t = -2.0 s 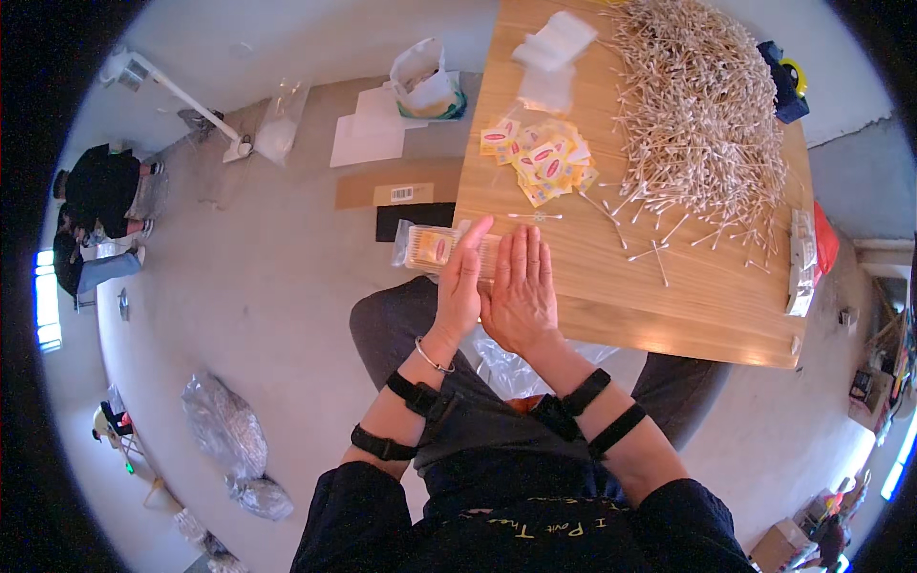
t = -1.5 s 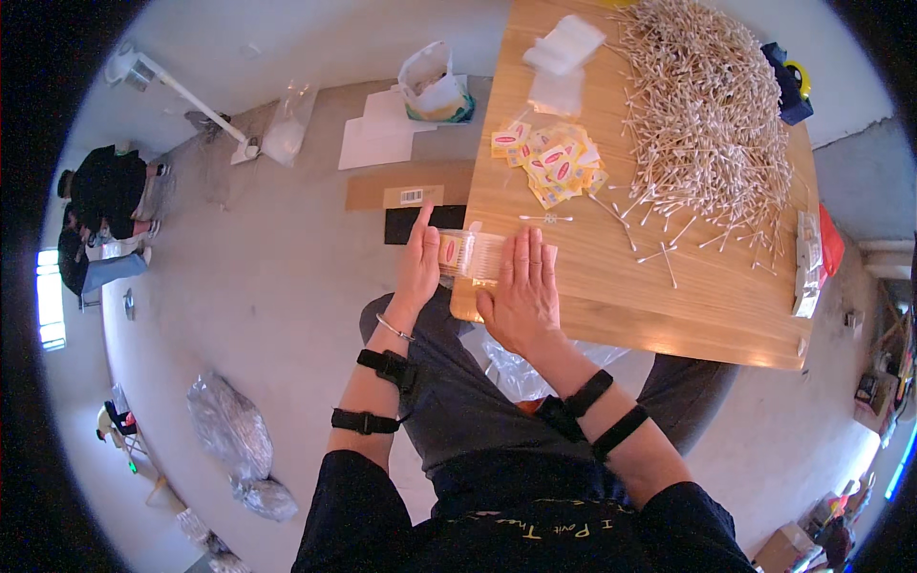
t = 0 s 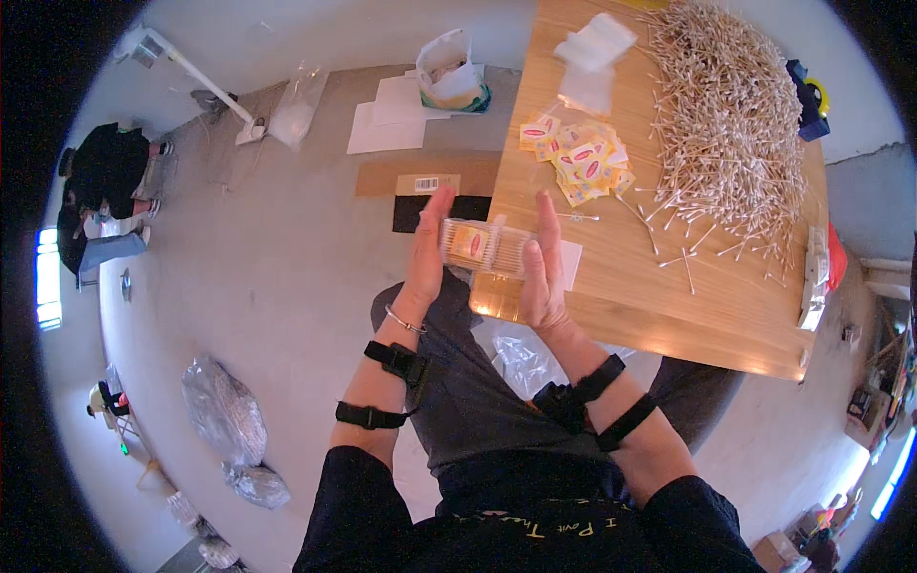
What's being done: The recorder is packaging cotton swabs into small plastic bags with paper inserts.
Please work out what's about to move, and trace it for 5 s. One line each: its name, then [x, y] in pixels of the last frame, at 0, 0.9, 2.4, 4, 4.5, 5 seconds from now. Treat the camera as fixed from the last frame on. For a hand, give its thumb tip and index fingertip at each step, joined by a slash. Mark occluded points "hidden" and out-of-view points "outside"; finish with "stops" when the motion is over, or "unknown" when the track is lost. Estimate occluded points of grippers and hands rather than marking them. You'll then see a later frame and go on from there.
left hand: [425, 210]/[442, 186] [458, 248]/[466, 247] [465, 233]/[469, 231] [467, 230]/[469, 230] [470, 239]/[472, 240] [472, 257]/[476, 266]
right hand: [535, 241]/[558, 197] [497, 234]/[501, 195] [490, 227]/[486, 202] [483, 227]/[482, 204] [489, 231]/[480, 202] [482, 227]/[482, 203]

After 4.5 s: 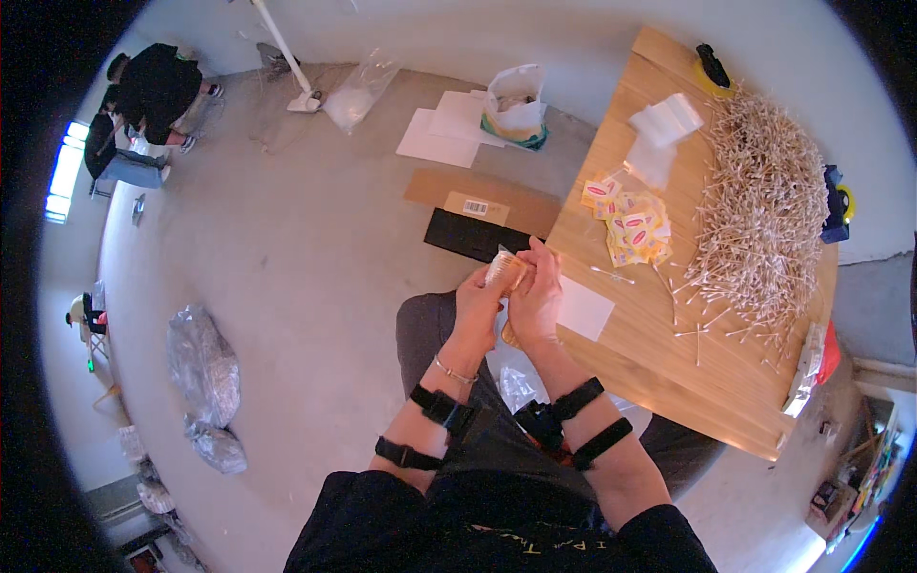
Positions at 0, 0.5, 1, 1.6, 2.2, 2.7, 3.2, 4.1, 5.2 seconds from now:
clear plastic swab bag with yellow paper insert: [506, 269] [505, 271] [510, 267] [507, 268] [508, 271] [509, 270] [497, 287] [583, 356] [617, 405]
left hand: [513, 271]/[512, 272] [510, 288]/[510, 296] [519, 257]/[519, 263] [513, 259]/[508, 264] [509, 266]/[509, 266] [511, 245]/[502, 255] [480, 252]/[474, 263] [579, 325]/[570, 319] [611, 365]/[616, 384]
right hand: [533, 268]/[532, 240] [528, 263]/[533, 241] [525, 263]/[538, 240] [528, 265]/[540, 241] [533, 262]/[541, 243] [522, 268]/[548, 235] [560, 243]/[538, 224] [704, 369]/[682, 284] [674, 388]/[644, 386]

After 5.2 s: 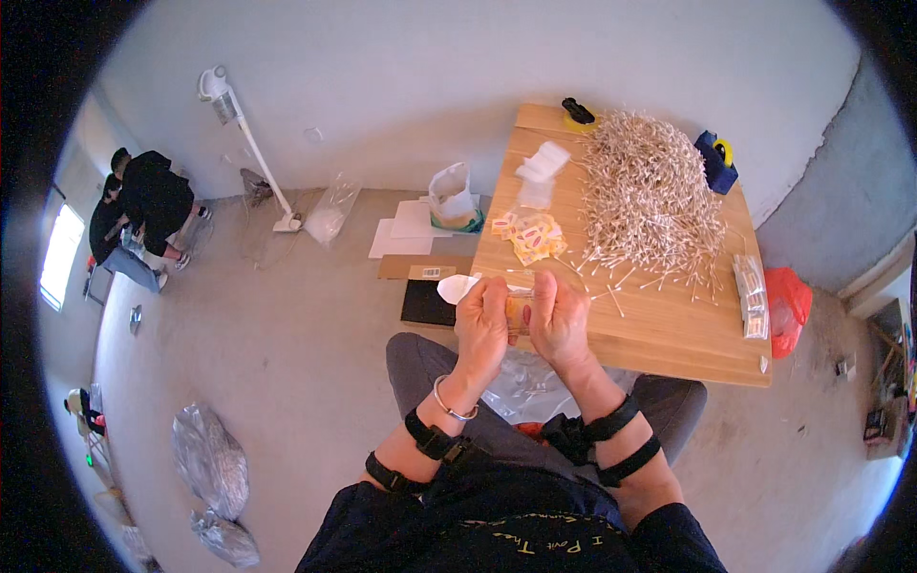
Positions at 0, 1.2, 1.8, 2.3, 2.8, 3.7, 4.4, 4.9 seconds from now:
clear plastic swab bag with yellow paper insert: [516, 308] [543, 342] [536, 329] [532, 331] [532, 330] [526, 325] [532, 323] [535, 323]
left hand: [498, 278]/[513, 298] [557, 340]/[565, 332] [547, 328]/[553, 325] unknown
right hand: [541, 273]/[533, 293] [558, 295]/[511, 303] [551, 315]/[557, 306] [549, 326]/[559, 316] [552, 322]/[557, 311] [557, 316]/[556, 317] [575, 303]/[573, 293] [563, 317]/[563, 298]

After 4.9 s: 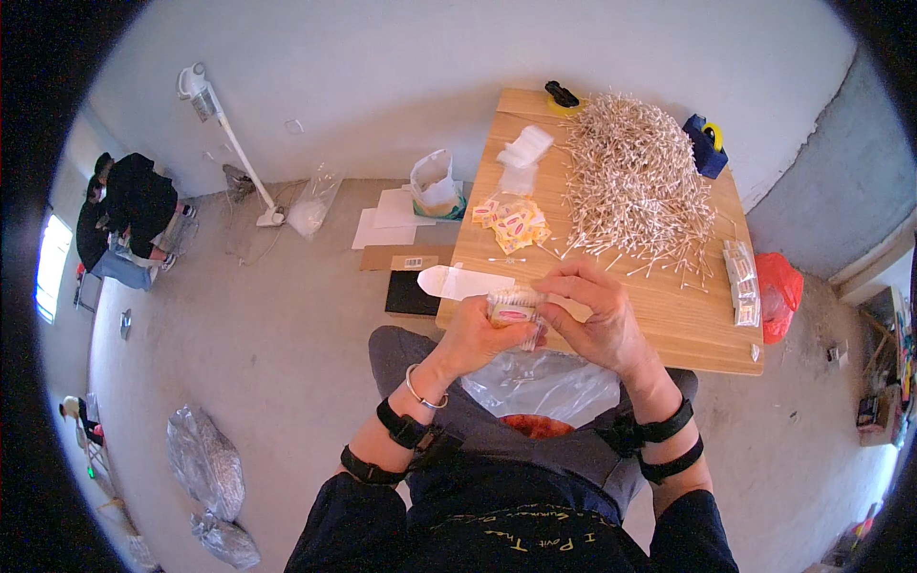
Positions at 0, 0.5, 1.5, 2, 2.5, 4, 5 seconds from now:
clear plastic swab bag with yellow paper insert: [516, 317] [516, 319] [526, 317] [528, 318] [534, 318] [541, 318] [539, 310]
left hand: [533, 326]/[538, 310] [535, 326]/[536, 317] [542, 338]/[539, 325] [542, 335]/[540, 322] [544, 337]/[544, 319] [546, 323]/[544, 308] [546, 311]/[545, 303]
right hand: [545, 311]/[544, 291] [541, 310]/[546, 306] [542, 319]/[553, 309] [547, 327]/[553, 312] [561, 321]/[567, 306] [562, 319]/[560, 317] [550, 322]/[546, 306]

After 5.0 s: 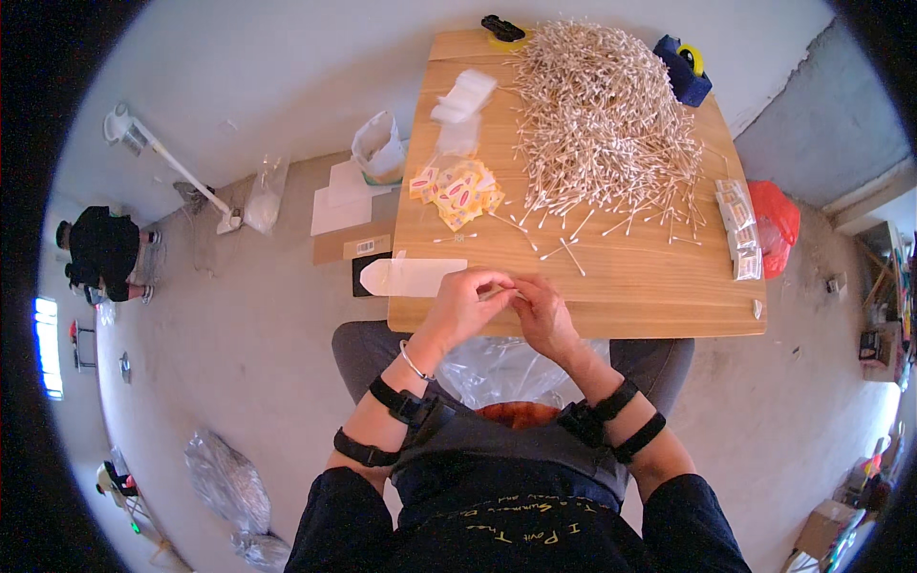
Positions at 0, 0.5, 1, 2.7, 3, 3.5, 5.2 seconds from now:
left hand: [508, 295]/[506, 285] [503, 287]/[499, 278] [491, 307]/[488, 283] [502, 306]/[500, 295] [502, 294]/[502, 292] [501, 310]/[505, 312] [511, 300]/[512, 300]
right hand: [517, 303]/[509, 285] [509, 303]/[505, 280] [504, 301]/[504, 281] [515, 307]/[514, 297] [514, 296]/[518, 291] [516, 304]/[517, 310] [525, 298]/[526, 298]

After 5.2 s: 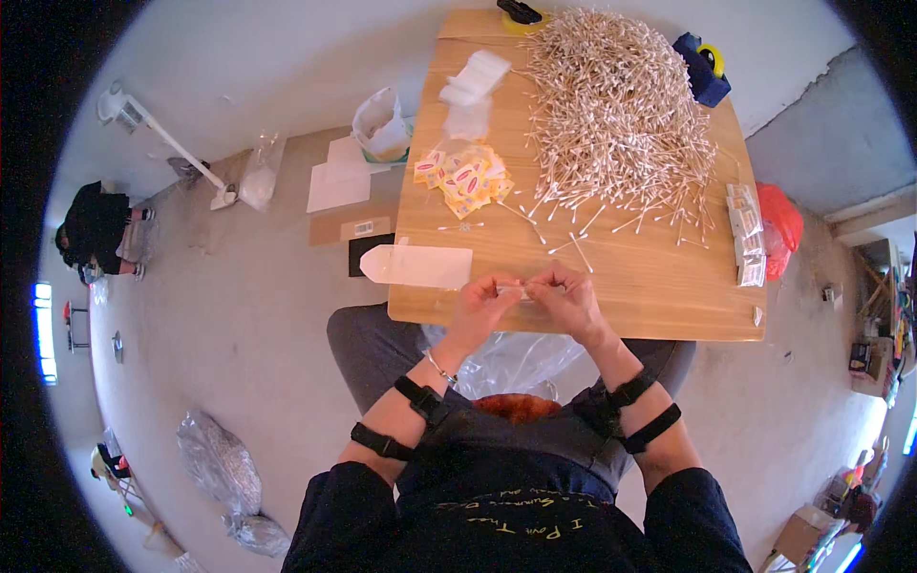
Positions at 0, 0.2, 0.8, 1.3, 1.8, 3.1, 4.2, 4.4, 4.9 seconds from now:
right hand: [528, 292]/[529, 291] [523, 292]/[526, 291] [523, 293]/[531, 293] [534, 305]/[533, 293] [541, 311]/[529, 289] [541, 311]/[530, 288] [523, 288]/[531, 286] stops

